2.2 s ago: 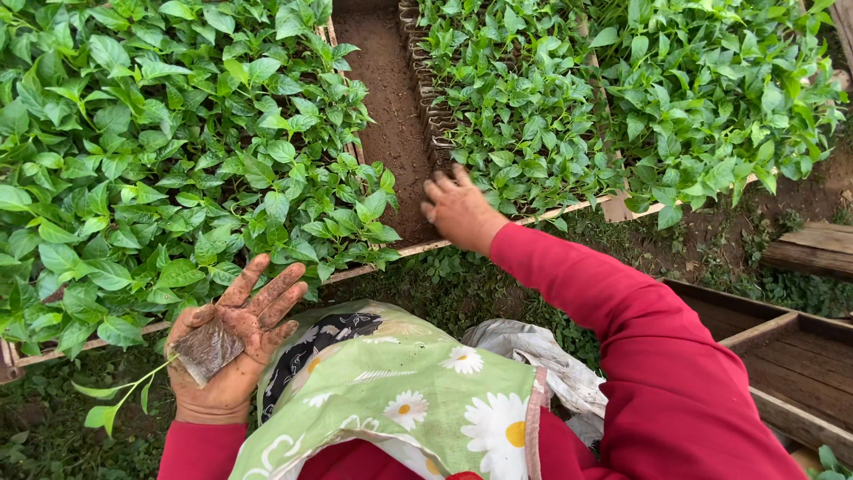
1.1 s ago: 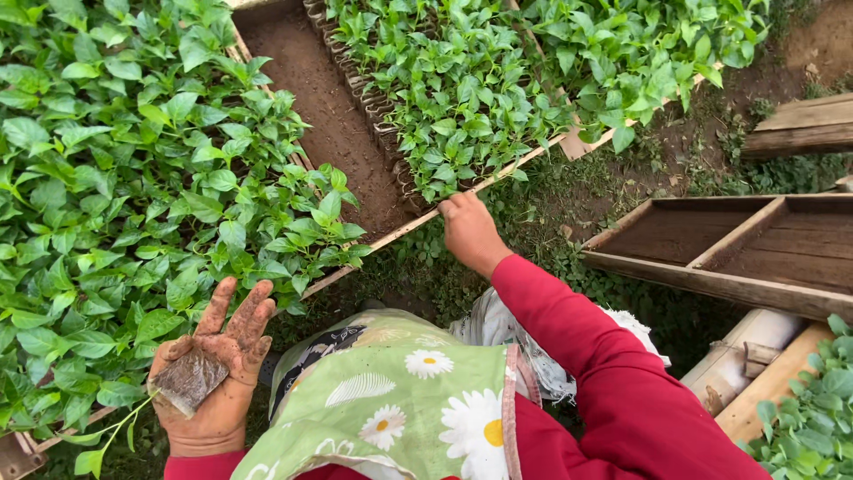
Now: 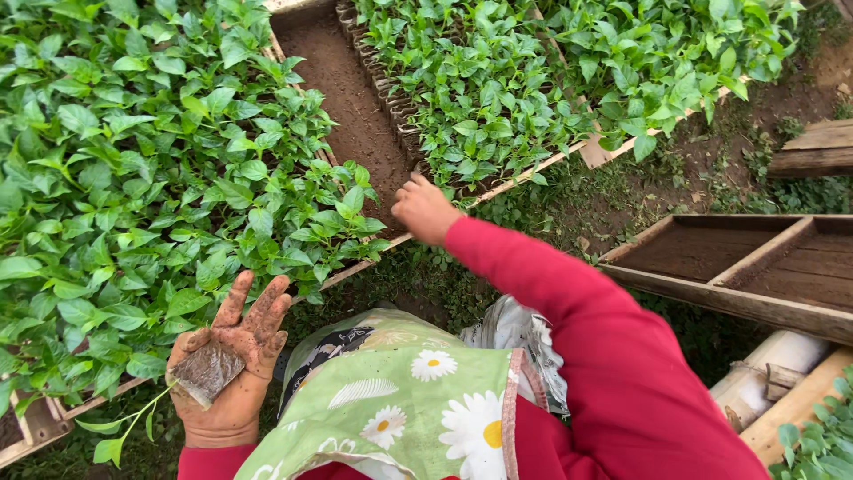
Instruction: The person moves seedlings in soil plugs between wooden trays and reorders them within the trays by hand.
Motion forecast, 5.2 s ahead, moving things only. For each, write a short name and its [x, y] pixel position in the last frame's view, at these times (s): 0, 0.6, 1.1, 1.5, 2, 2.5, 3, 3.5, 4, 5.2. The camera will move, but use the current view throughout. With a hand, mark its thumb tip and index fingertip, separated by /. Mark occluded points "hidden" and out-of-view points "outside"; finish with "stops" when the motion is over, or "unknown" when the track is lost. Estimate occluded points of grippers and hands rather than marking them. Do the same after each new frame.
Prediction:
bunch of leafy seedlings in soil plugs: [207, 372] [133, 464] outside outside outside outside outside outside outside outside
left hand: [203, 347]/[247, 283] [115, 442]/[130, 406] outside outside outside outside outside outside outside outside
right hand: [407, 225]/[404, 230] [427, 218]/[432, 210] [422, 185]/[410, 164] [249, 163]/[249, 157] outside outside outside outside outside outside

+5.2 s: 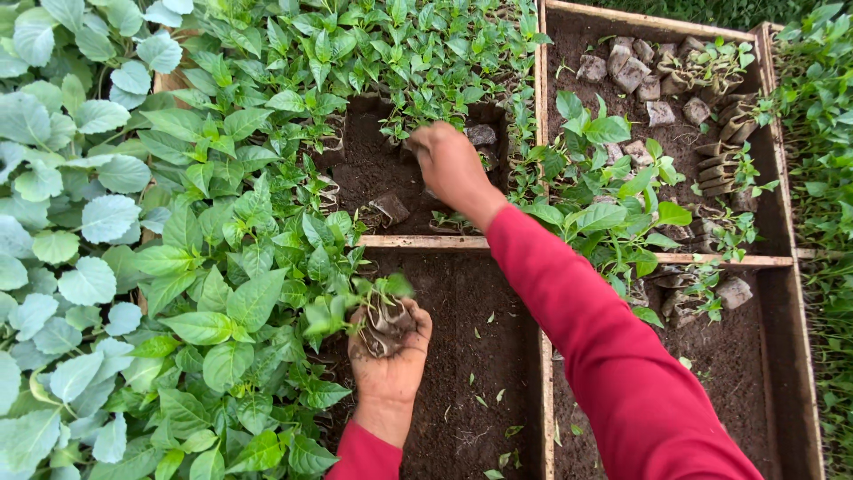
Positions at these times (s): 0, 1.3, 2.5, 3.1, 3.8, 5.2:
bunch of leafy seedlings in soil plugs: [384, 327] [377, 351] [461, 397] outside outside outside
left hand: [364, 316]/[387, 297] [360, 324]/[382, 308] [422, 370]/[444, 353] outside outside outside
right hand: [423, 153]/[408, 157] [367, 116]/[370, 84] [522, 398]/[506, 358] outside outside outside

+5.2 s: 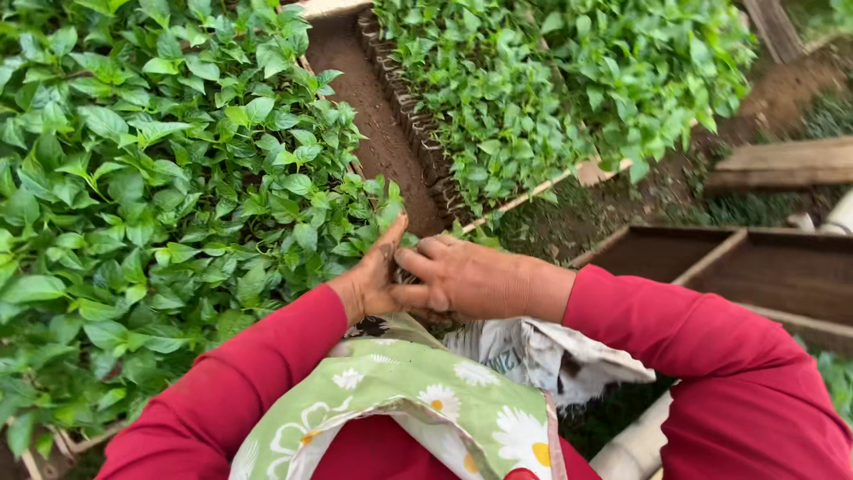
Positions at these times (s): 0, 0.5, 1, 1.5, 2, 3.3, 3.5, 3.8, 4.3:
bunch of leafy seedlings in soil plugs: [404, 264] [420, 219] [433, 216] hidden hidden hidden hidden hidden hidden
left hand: [405, 220]/[447, 250] [382, 182]/[401, 193] [399, 183]/[411, 191] [427, 173]/[412, 185] unknown
right hand: [425, 315]/[396, 292] [449, 232]/[416, 208] [442, 200]/[420, 199] [430, 212]/[430, 210] [425, 194]/[406, 177] outside outside outside outside

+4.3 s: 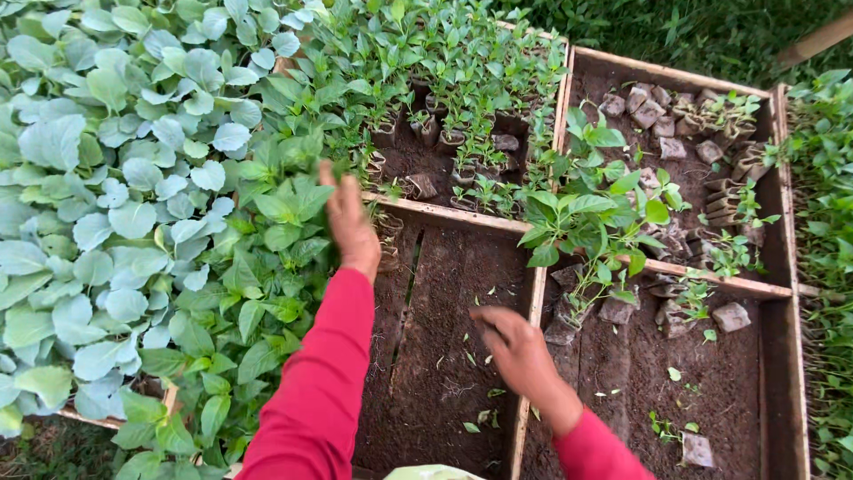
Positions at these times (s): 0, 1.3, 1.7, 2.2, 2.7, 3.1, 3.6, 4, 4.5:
bunch of small seedlings in soil plugs: [373, 168] [372, 170] [401, 183] [493, 307] outside outside hidden hidden hidden
left hand: [354, 184]/[335, 169] [317, 235]/[307, 213] [355, 212]/[340, 186] [457, 279]/[473, 274] outside outside outside outside outside
right hand: [484, 335]/[471, 317] [368, 194]/[374, 155] [406, 191]/[428, 166] [533, 306]/[522, 289] outside outside outside outside outside

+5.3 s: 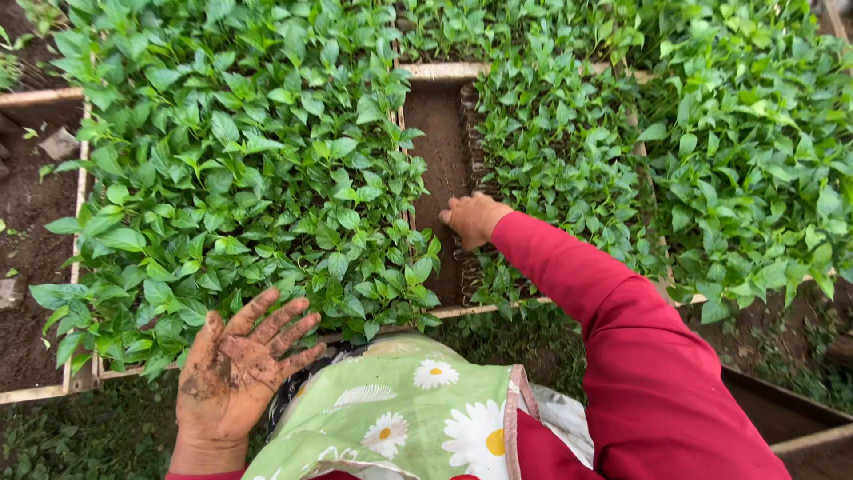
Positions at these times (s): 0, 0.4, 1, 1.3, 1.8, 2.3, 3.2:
left hand: [215, 319]/[278, 302] [225, 329]/[283, 309] [149, 411]/[206, 374] [59, 465]/[113, 424] outside outside outside
right hand: [463, 255]/[442, 222] [446, 245]/[436, 231] [459, 252]/[451, 228] [447, 235]/[433, 202] [67, 303]/[57, 290] outside outside

